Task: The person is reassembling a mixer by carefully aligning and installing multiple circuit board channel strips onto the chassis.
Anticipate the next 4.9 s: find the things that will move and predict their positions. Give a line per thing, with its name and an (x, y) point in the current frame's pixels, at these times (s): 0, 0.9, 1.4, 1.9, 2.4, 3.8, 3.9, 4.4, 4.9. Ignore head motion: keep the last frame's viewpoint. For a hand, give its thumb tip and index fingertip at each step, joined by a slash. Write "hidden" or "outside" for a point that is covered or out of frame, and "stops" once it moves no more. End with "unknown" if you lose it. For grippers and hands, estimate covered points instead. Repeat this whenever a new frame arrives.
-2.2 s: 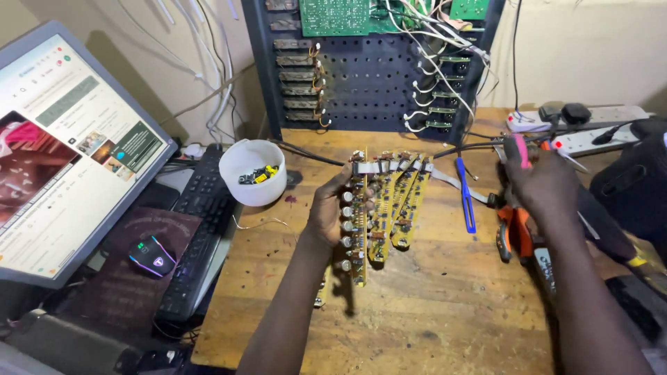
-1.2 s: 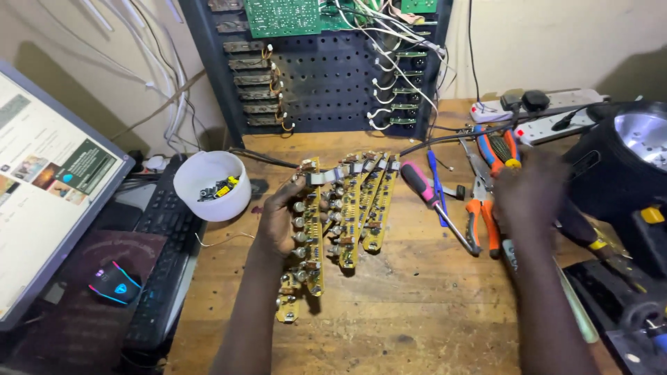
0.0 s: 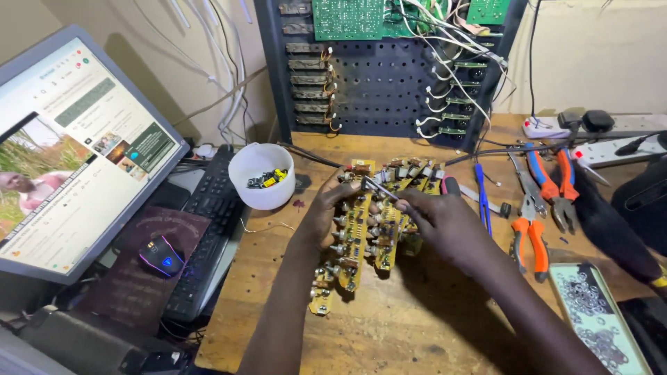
yellow and black screwdriver: (394, 198) (394, 204) (394, 203) (411, 190) (427, 215) (433, 207) (432, 204) (425, 201) (425, 208)
yellow channel strip circuit board: (354, 229) (352, 231) (353, 230) (371, 225) (366, 222) (384, 206) stops
left hand: (352, 183)/(359, 164) (364, 189)/(370, 175) (358, 180)/(364, 163) (382, 207)/(385, 174) (376, 199)/(376, 170) (390, 217)/(391, 182) (384, 214)/(390, 184) (380, 203)/(379, 171) (383, 212)/(387, 179)
right hand: (406, 207)/(396, 204) (407, 207)/(407, 225) (406, 201)/(403, 225) (391, 194)/(403, 206) (399, 192)/(396, 200) (398, 210)/(404, 188) (392, 208)/(398, 188) (390, 197)/(396, 182) (397, 199)/(397, 210)

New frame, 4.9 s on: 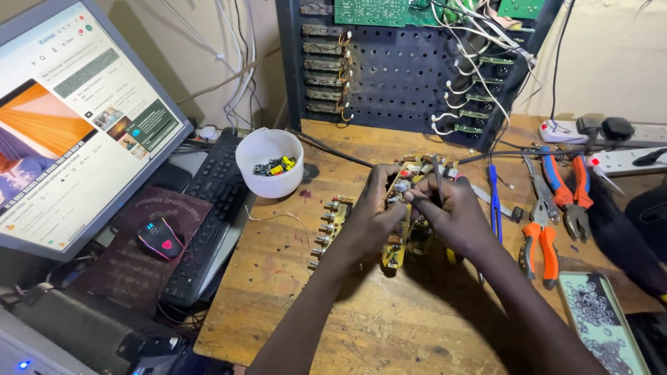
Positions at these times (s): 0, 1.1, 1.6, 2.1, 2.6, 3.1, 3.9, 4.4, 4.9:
yellow and black screwdriver: (444, 208) (455, 214) (464, 218) (460, 211) (455, 204) (447, 202) (433, 199) (428, 208) (434, 198)
yellow channel strip circuit board: (394, 203) (393, 210) (393, 228) (386, 231) (381, 225) (393, 213) (399, 220) (387, 227) (392, 219)
left hand: (400, 210)/(406, 175) (415, 213)/(411, 183) (405, 185)/(405, 165) (400, 178)/(405, 168) (397, 192)/(398, 168) (404, 208)/(414, 165) (406, 159)/(389, 157) (399, 163)/(388, 161) (413, 172)/(399, 162)
right hand: (413, 196)/(412, 208) (415, 194)/(419, 197) (448, 183)/(433, 185) (409, 195)/(412, 168) (411, 197)/(412, 189) (404, 196)/(414, 201) (409, 185)/(412, 199) (406, 188)/(409, 201) (408, 200)/(425, 222)

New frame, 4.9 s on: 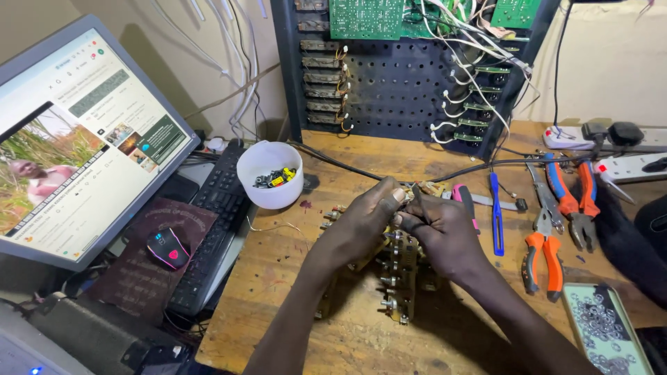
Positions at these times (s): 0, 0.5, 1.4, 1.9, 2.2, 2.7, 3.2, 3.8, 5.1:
yellow and black screwdriver: (425, 214) (417, 227) (410, 227) (437, 230) (410, 226) (412, 218) (415, 215) (427, 232) (453, 232)
yellow channel strip circuit board: (384, 234) (376, 252) (370, 259) (368, 260) (369, 260) (359, 255) (363, 258) (376, 256) (356, 256)
left hand: (400, 190)/(393, 176) (388, 182)/(384, 181) (386, 189)/(387, 192) (392, 182)/(390, 183) (387, 188)/(396, 194) (394, 175)/(398, 197) (402, 183)/(407, 198) (394, 168)/(395, 196) (366, 183)/(378, 182)
right hand: (399, 215)/(417, 237) (402, 212)/(404, 224) (402, 222)/(400, 231) (410, 214)/(419, 246) (395, 233)/(399, 237) (401, 227)/(405, 239) (410, 220)/(418, 239) (404, 219)/(406, 230) (422, 216)/(412, 212)

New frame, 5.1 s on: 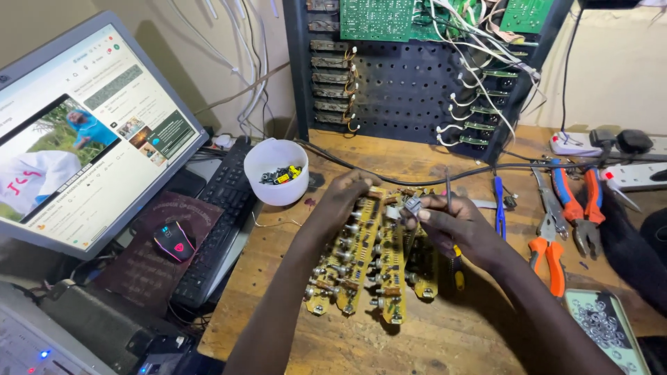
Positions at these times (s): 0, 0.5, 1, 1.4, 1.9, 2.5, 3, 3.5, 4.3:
yellow and black screwdriver: (453, 231) (449, 225) (448, 211) (438, 211) (489, 223) (459, 228) stops
yellow channel strip circuit board: (356, 253) (368, 316) stops
yellow channel strip circuit board: (391, 266) (395, 268) (395, 261) (396, 262) (398, 265) (407, 273) (406, 263) (420, 261) (436, 293)
yellow channel strip circuit board: (419, 260) (419, 260) (419, 260) (419, 260) (426, 257) (451, 287) stops
yellow circuit boards with ribbon cable: (426, 266) (426, 266) (426, 266) (426, 266) (440, 281) (519, 344) stops
left hand: (368, 181)/(380, 180) (409, 206)/(412, 192) (401, 199)/(414, 183) (405, 204)/(414, 185) (400, 228)/(378, 192) (412, 225)/(390, 179) (420, 239)/(408, 193) (423, 224)/(413, 187) (452, 218)/(433, 187)
right hand: (422, 215)/(413, 210) (417, 218)/(404, 208) (422, 213)/(411, 204) (416, 208)/(410, 201) (445, 220)/(438, 215) (408, 219)/(412, 183) (422, 216)/(416, 208) (419, 215)/(419, 220) (432, 205)/(427, 217)

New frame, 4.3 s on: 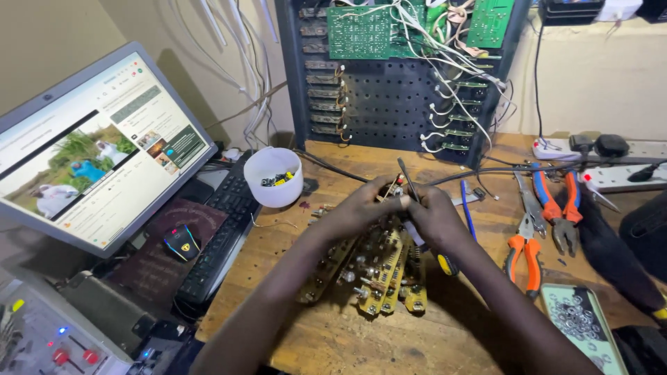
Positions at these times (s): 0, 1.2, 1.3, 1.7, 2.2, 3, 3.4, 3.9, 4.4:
yellow and black screwdriver: (427, 221) (413, 220) (415, 218) (421, 214) (426, 219) (444, 246) (425, 264) stops
yellow channel strip circuit board: (377, 255) (357, 243) (371, 248) (334, 238) (325, 248) (330, 271) (330, 271) (330, 271) hidden
yellow channel strip circuit board: (394, 271) (394, 271) (394, 271) (379, 263) (359, 269) (360, 276) (365, 277) (359, 271) (356, 266)
yellow circuit boards with ribbon cable: (415, 273) (415, 273) (415, 273) (405, 267) (397, 275) (406, 277) (408, 279) (408, 274) (400, 270)
left hand: (409, 204)/(400, 181) (385, 171)/(388, 186) (382, 163)/(389, 183) (348, 168)/(356, 187) (350, 185)/(348, 192) (381, 196)/(379, 205) (369, 208)/(375, 196) (390, 217)/(389, 214) (382, 205)/(377, 194)
right hand: (399, 198)/(397, 209) (395, 210)/(393, 223) (395, 203)/(397, 218) (390, 199)/(389, 205) (398, 201)/(393, 203) (429, 202)/(435, 178) (390, 229)/(388, 219) (409, 217)/(402, 212) (398, 213)/(391, 212)

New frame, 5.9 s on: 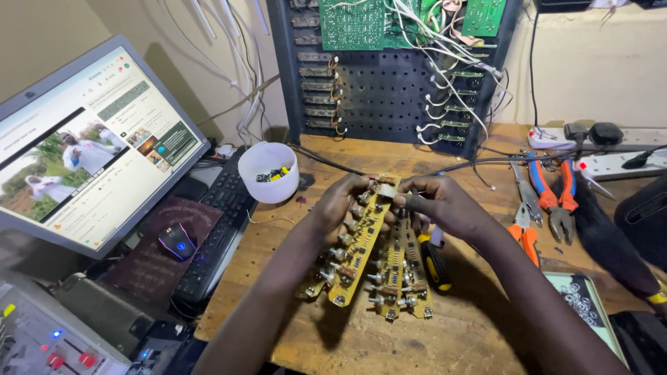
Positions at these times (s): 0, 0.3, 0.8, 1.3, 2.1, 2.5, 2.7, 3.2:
yellow channel strip circuit board: (360, 242) (359, 244) (360, 242) (345, 241) (351, 237) (347, 243) (348, 248) (351, 250)
yellow circuit boards with ribbon cable: (404, 266) (411, 275) (434, 278) (417, 270) (413, 268) (410, 273) (408, 276) (407, 277)
left hand: (377, 180)/(392, 184) (383, 180)/(378, 197) (379, 179)/(376, 189) (390, 188)/(388, 179) (369, 188)/(380, 172) (377, 184)/(385, 165) (379, 172)/(390, 184) (390, 172)/(395, 193)
right hand: (399, 200)/(392, 198) (404, 185)/(405, 202) (396, 203)/(404, 205) (395, 195)/(396, 200) (384, 204)/(386, 204) (387, 202)/(381, 212) (378, 205)/(381, 206) (381, 202)/(387, 214)

